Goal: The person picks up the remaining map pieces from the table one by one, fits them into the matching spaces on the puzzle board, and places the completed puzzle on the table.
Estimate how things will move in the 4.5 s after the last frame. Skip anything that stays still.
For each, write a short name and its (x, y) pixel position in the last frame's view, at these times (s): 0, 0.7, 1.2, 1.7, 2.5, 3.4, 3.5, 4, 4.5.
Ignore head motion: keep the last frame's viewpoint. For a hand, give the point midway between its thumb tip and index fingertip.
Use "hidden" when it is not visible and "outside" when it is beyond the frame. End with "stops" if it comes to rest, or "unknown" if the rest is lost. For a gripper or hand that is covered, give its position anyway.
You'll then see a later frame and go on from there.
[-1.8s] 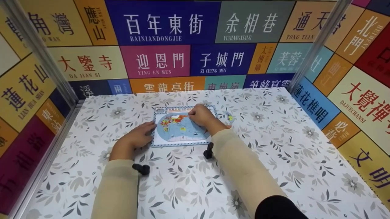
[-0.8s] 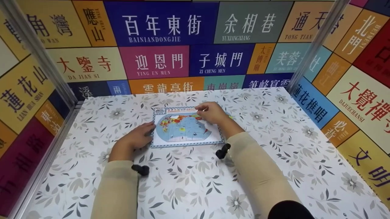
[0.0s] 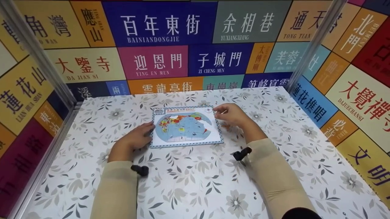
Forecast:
orange map puzzle piece: (225, 126) (225, 126) (225, 126) (224, 126) (224, 124) (214, 122) (212, 122) (202, 121) (191, 119)
right hand: (218, 111) (226, 116) (229, 123) (230, 125) (228, 122) (218, 120) (216, 120) (207, 119) (195, 117)

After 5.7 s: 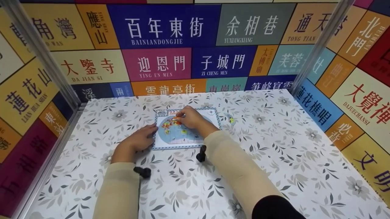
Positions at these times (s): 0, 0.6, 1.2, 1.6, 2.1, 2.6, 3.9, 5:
right hand: (180, 115) (180, 116) (181, 116) (181, 116) (181, 116) (181, 116) (182, 114) (210, 102)

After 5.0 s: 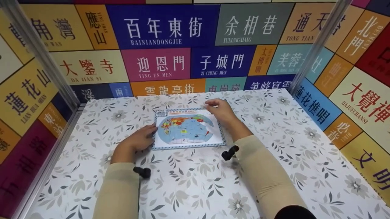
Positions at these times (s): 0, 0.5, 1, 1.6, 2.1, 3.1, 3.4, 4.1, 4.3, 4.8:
yellow-green and blue map puzzle piece: (231, 120) (231, 120) (231, 120) (231, 120) (231, 120) (233, 121) (233, 121) (231, 118) (228, 118) (219, 120)
right hand: (210, 102) (227, 101) (235, 104) (236, 109) (236, 114) (235, 118) (235, 118) (234, 116) (231, 115) (222, 117)

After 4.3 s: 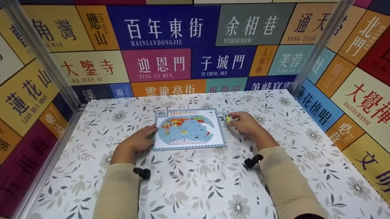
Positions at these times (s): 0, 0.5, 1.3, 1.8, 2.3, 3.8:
yellow-green and blue map puzzle piece: (229, 119) (220, 121) (212, 128) stops
right hand: (232, 116) (223, 118) (216, 124) stops

